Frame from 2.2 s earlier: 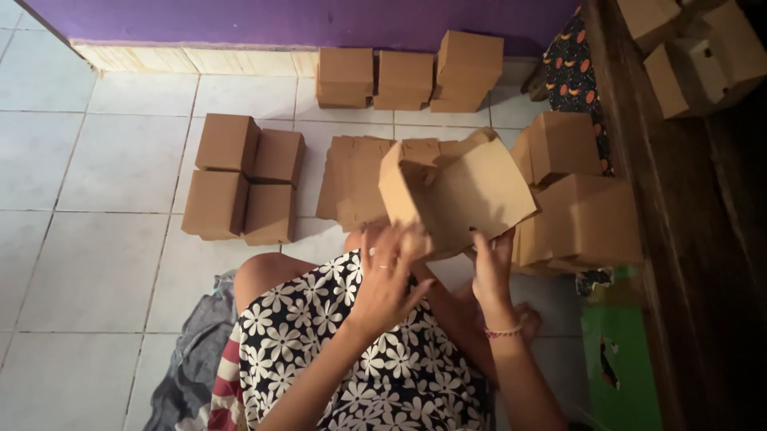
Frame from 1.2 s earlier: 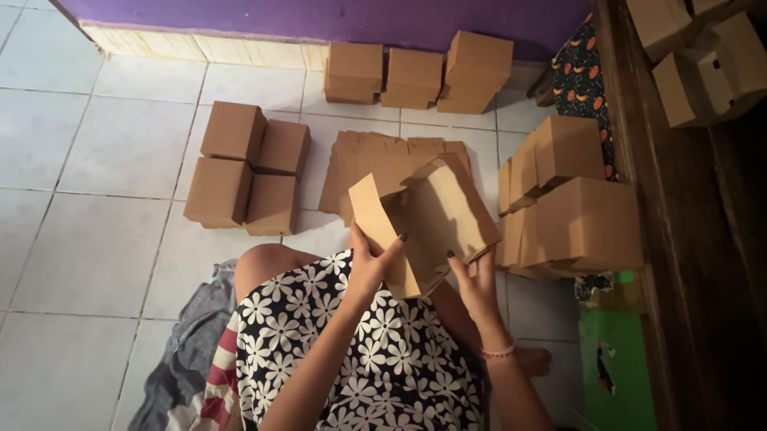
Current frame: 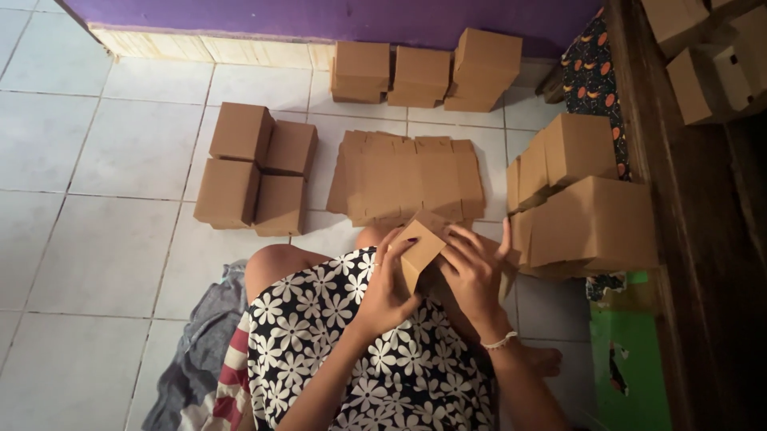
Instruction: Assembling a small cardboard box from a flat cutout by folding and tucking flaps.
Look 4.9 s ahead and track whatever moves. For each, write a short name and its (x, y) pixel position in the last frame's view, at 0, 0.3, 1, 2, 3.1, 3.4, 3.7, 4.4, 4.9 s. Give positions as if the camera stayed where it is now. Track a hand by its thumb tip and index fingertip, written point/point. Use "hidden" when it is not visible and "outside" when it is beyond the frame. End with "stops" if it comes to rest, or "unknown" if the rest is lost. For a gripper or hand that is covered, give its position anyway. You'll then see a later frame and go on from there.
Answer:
small brown cardboard box: (434, 254) (437, 271) (424, 272) (402, 237) (404, 277) (402, 260) (406, 256) (406, 272) (407, 274)
left hand: (420, 294)/(415, 239) (399, 263)/(384, 242) (446, 301)/(438, 278) (408, 269)/(391, 242) (403, 265)/(407, 258) (402, 265)/(401, 256) (402, 265)/(399, 252) (406, 263)/(407, 244) (416, 265)/(414, 248)
right hand: (435, 246)/(441, 253) (447, 241)/(453, 245) (452, 260)/(456, 260) (445, 269)/(438, 265) (427, 252)/(428, 250) (423, 254)/(429, 253) (424, 258)/(428, 263) stops

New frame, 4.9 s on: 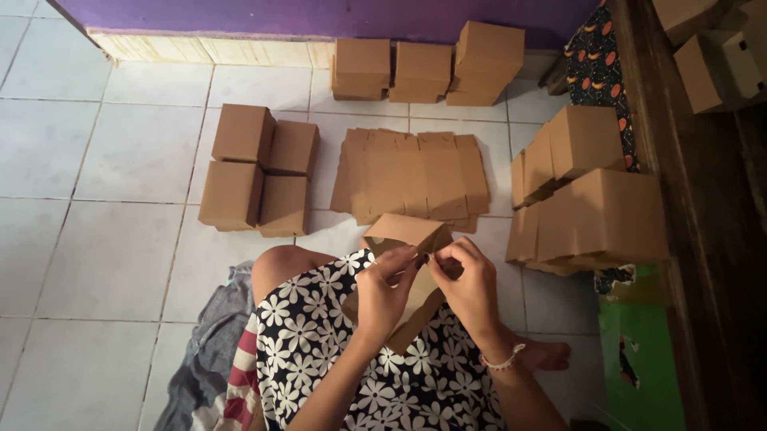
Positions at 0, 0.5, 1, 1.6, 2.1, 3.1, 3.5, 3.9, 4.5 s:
left hand: (419, 265)/(417, 248) (404, 255)/(404, 239) (409, 253)/(408, 237) (412, 257)/(409, 239) (418, 259)/(414, 247) (413, 261)/(415, 253) (414, 260)/(415, 251) (415, 259)/(416, 250) (421, 267)/(420, 253)
right hand: (431, 261)/(436, 264) (430, 257)/(432, 258) (429, 259)/(433, 258) (434, 253)/(435, 247) (432, 259)/(434, 254) (432, 263)/(437, 262) (431, 267)/(435, 266) (428, 269)/(432, 267) (432, 263)/(437, 262)

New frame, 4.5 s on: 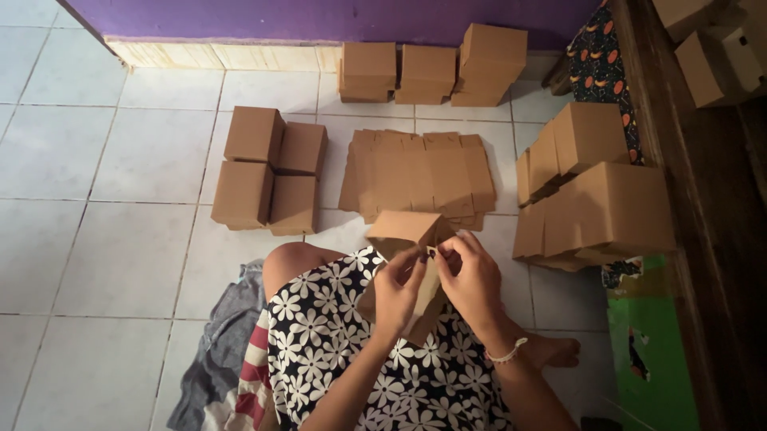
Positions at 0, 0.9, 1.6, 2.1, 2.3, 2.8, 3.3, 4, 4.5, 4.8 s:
small brown cardboard box: (413, 269) (412, 270) (402, 270) (411, 270) (409, 269) (411, 274) (405, 265) (413, 264) (396, 261) (384, 244)
left hand: (426, 261)/(424, 248) (415, 267)/(413, 275) (410, 255)/(411, 249) (417, 253)/(418, 251) (415, 252)/(417, 250) (418, 254)/(418, 253) (421, 268)/(419, 259) (419, 267)/(422, 259) (414, 260)/(413, 255) (414, 253)/(416, 251)

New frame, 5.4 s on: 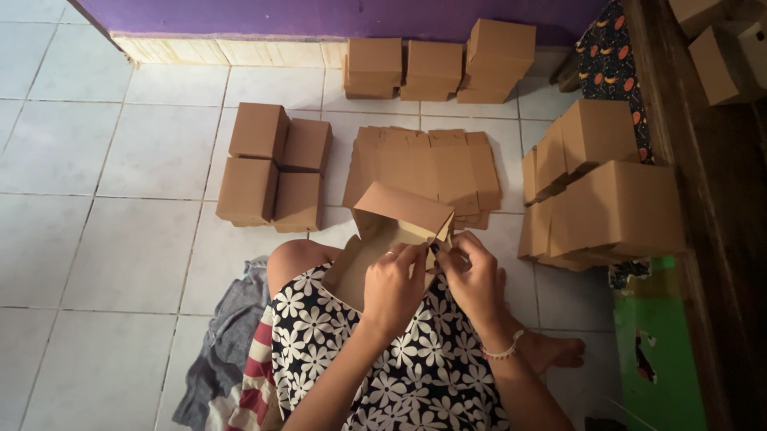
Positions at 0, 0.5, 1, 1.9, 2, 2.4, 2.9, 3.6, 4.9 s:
small brown cardboard box: (392, 248) (398, 245) (402, 246) (405, 250) (406, 252) (404, 251) (405, 250) (420, 220) (421, 237)
left hand: (423, 255)/(426, 254) (426, 256)/(429, 248) (429, 258)/(430, 254) (424, 251)/(420, 231) (424, 252)/(421, 230) (420, 253)/(420, 237) (423, 254)/(422, 236) (410, 254)/(404, 221) (417, 314)/(435, 295)
right hand: (438, 251)/(444, 256) (445, 248)/(447, 253) (440, 252)/(449, 256) (440, 245)/(444, 246) (439, 246)/(441, 245) (436, 247)/(439, 244) (436, 247)/(437, 247) (421, 264)/(407, 240) (446, 270)/(489, 209)

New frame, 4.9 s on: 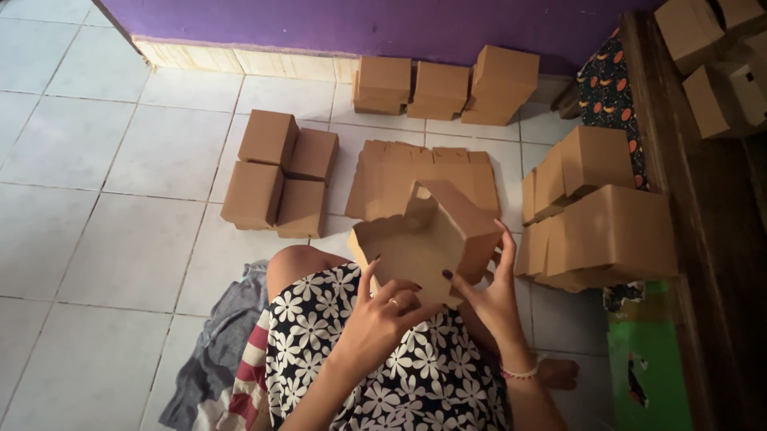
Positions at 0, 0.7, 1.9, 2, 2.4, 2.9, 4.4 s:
small brown cardboard box: (425, 245) (414, 243) (432, 259) (431, 257) (430, 259) (428, 252) (427, 265)
left hand: (418, 320)/(437, 303) (402, 317)/(420, 299) (417, 287)/(402, 229) (417, 291)/(402, 228) (410, 300)/(401, 225) (415, 310)/(400, 225) (421, 280)/(393, 233)
right hand: (448, 280)/(492, 223) (441, 296)/(473, 267) (450, 305)/(470, 299) (450, 307)/(471, 296) (448, 305)/(469, 296) (457, 307)/(463, 285) (418, 288)/(463, 228)

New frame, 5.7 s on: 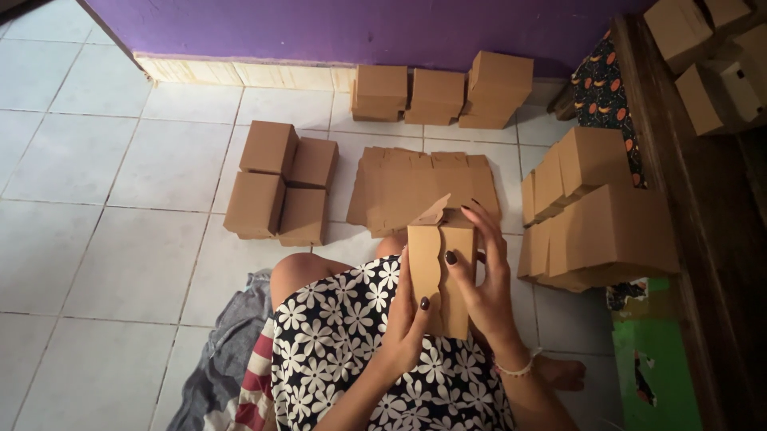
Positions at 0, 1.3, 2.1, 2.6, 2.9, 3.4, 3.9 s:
small brown cardboard box: (440, 272) (433, 240) (437, 253) (426, 241) (432, 241) (430, 220) (428, 196)
left hand: (430, 300)/(408, 250) (404, 267)/(366, 237) (427, 261)/(385, 212) (406, 242)/(364, 207) (419, 240)/(382, 203) (405, 227)/(376, 195) (365, 219)/(358, 196)
right hand: (446, 257)/(463, 214) (527, 239)/(519, 214) (506, 222)/(476, 203) (496, 219)/(487, 202) (478, 215)/(481, 200) (432, 257)/(447, 211) (426, 228)/(427, 195)

